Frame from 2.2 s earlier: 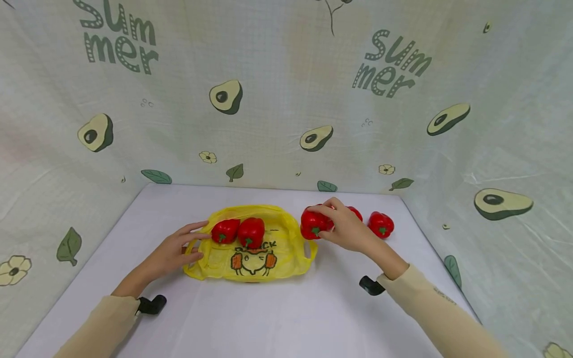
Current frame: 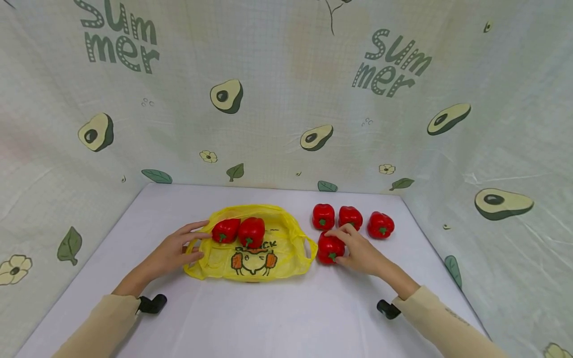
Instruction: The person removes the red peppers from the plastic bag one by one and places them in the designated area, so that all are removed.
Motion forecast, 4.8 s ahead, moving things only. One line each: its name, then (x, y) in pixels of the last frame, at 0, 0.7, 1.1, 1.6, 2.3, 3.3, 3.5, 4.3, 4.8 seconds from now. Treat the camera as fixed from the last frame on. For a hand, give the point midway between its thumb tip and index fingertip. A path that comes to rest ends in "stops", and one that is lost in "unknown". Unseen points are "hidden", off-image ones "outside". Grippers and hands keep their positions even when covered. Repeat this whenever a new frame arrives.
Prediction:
red bell pepper: (252, 233) (252, 233) (252, 233) (252, 233) (250, 233) (259, 233) (271, 225) (328, 214) (356, 221)
right hand: (333, 251) (319, 231) (288, 220) (258, 229) (247, 232) (255, 233) (267, 227) (327, 216) (359, 224)

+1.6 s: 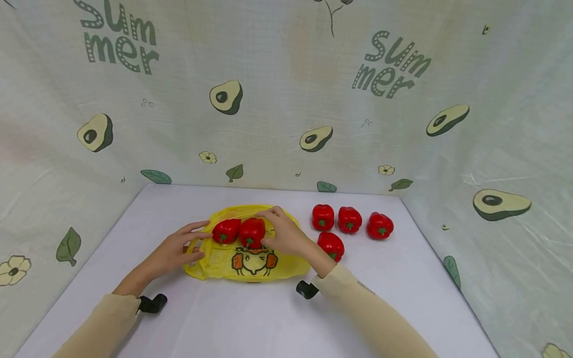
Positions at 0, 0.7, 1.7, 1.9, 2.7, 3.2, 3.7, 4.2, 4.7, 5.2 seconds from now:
red bell pepper: (252, 233) (250, 234) (259, 234) (271, 226) (328, 215) (356, 222) (365, 234) (362, 243) (360, 246) (359, 248)
right hand: (258, 230) (248, 233) (256, 233) (267, 227) (327, 217) (359, 224) (366, 236) (364, 245) (362, 248) (361, 251)

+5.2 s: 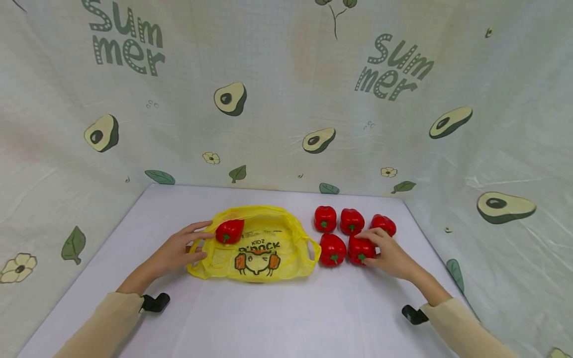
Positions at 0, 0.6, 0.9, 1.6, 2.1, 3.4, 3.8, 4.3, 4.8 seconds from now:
red bell pepper: (229, 232) (229, 232) (229, 232) (229, 232) (229, 232) (228, 230) (228, 230) (233, 234) (280, 221)
right hand: (363, 252) (365, 254) (365, 247) (289, 214) (244, 225) (225, 231) (225, 230) (231, 234) (280, 222)

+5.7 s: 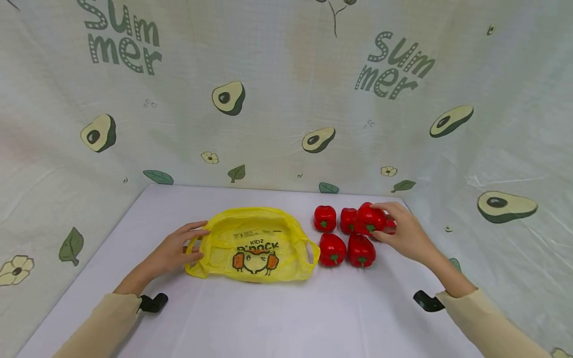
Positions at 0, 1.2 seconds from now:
red bell pepper: (372, 219) (395, 248)
right hand: (377, 222) (402, 252)

